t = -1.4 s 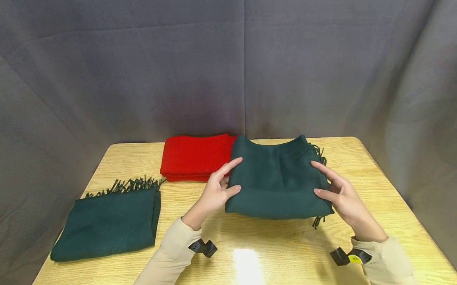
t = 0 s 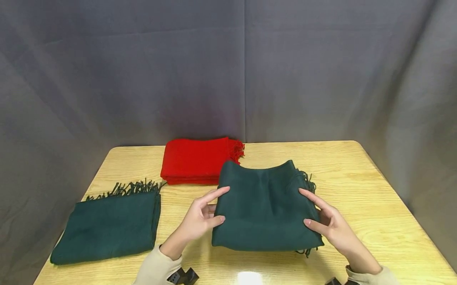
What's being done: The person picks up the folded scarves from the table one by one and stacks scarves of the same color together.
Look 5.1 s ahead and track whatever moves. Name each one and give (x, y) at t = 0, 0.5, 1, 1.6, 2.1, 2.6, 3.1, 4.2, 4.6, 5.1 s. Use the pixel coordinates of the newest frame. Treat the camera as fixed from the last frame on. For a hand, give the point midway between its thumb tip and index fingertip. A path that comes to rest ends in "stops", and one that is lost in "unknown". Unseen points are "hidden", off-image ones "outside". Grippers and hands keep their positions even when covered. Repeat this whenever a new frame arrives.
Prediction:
folded dark green fringed scarf: (266, 208) (260, 221) (253, 231) (249, 237) stops
left hand: (229, 199) (224, 211) (220, 220) (219, 226) (213, 228) (199, 227) (185, 228) (129, 219) (114, 214) (102, 209)
right hand: (298, 202) (292, 212) (284, 221) (277, 229) (279, 230) (291, 228) (274, 218) (219, 205) (198, 205) (184, 197)

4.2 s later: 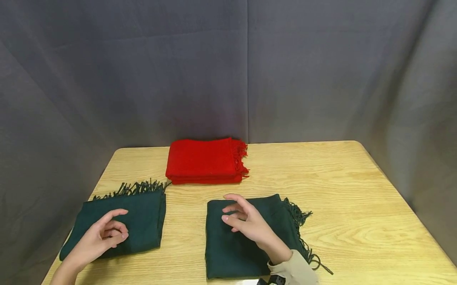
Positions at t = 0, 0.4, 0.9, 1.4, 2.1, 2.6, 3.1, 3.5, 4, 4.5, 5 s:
left hand: (136, 217) (122, 212) (110, 208) (102, 205) (96, 207) (99, 213) (104, 212) (105, 211) (104, 207) (104, 209) (102, 204)
right hand: (224, 203) (203, 203) (189, 196) (175, 196) (161, 204) (155, 207) (149, 208) (149, 209) (147, 208) (150, 209) (149, 205)

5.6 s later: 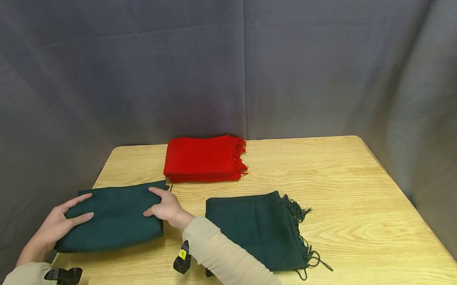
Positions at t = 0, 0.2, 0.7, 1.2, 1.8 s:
folded dark green fringed scarf: (114, 218) (117, 213) (121, 208) (126, 201) (139, 192)
left hand: (101, 198) (103, 193) (105, 188) (108, 182) (117, 177)
right hand: (152, 197) (154, 193) (158, 187) (165, 179) (174, 169)

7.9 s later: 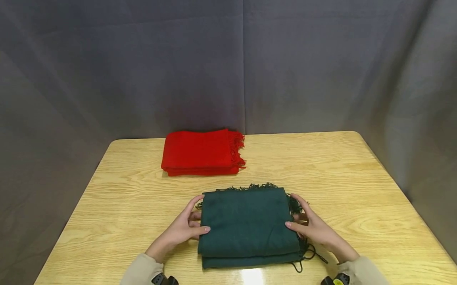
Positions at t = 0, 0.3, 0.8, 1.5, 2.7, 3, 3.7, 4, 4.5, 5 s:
folded dark green fringed scarf: (250, 262) (250, 262) (250, 262) (250, 261) (256, 255) (259, 252) (268, 238) (274, 233) (282, 219) (286, 205)
folded dark green fringed scarf: (247, 223) (247, 223) (247, 223) (247, 223) (255, 216) (259, 212) (269, 200) (274, 195) (282, 183) (285, 172)
left hand: (209, 207) (211, 207) (213, 207) (220, 211) (227, 205) (230, 202) (237, 188) (242, 183) (249, 171) (253, 162)
right hand: (286, 204) (285, 206) (280, 207) (272, 209) (280, 204) (284, 201) (294, 191) (299, 186) (305, 174) (307, 164)

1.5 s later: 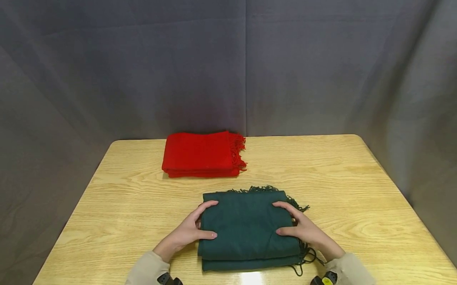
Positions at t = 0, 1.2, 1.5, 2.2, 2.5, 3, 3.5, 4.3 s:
folded dark green fringed scarf: (251, 264) (256, 259) (260, 255) (269, 241) (275, 236) (283, 222) (287, 208) (289, 183)
folded dark green fringed scarf: (248, 226) (255, 219) (260, 215) (270, 203) (275, 198) (283, 186) (287, 175) (289, 153)
left hand: (220, 214) (228, 207) (231, 204) (238, 190) (243, 185) (250, 173) (255, 164) (258, 144)
right hand: (273, 212) (281, 207) (285, 204) (295, 194) (300, 189) (307, 177) (309, 167) (309, 144)

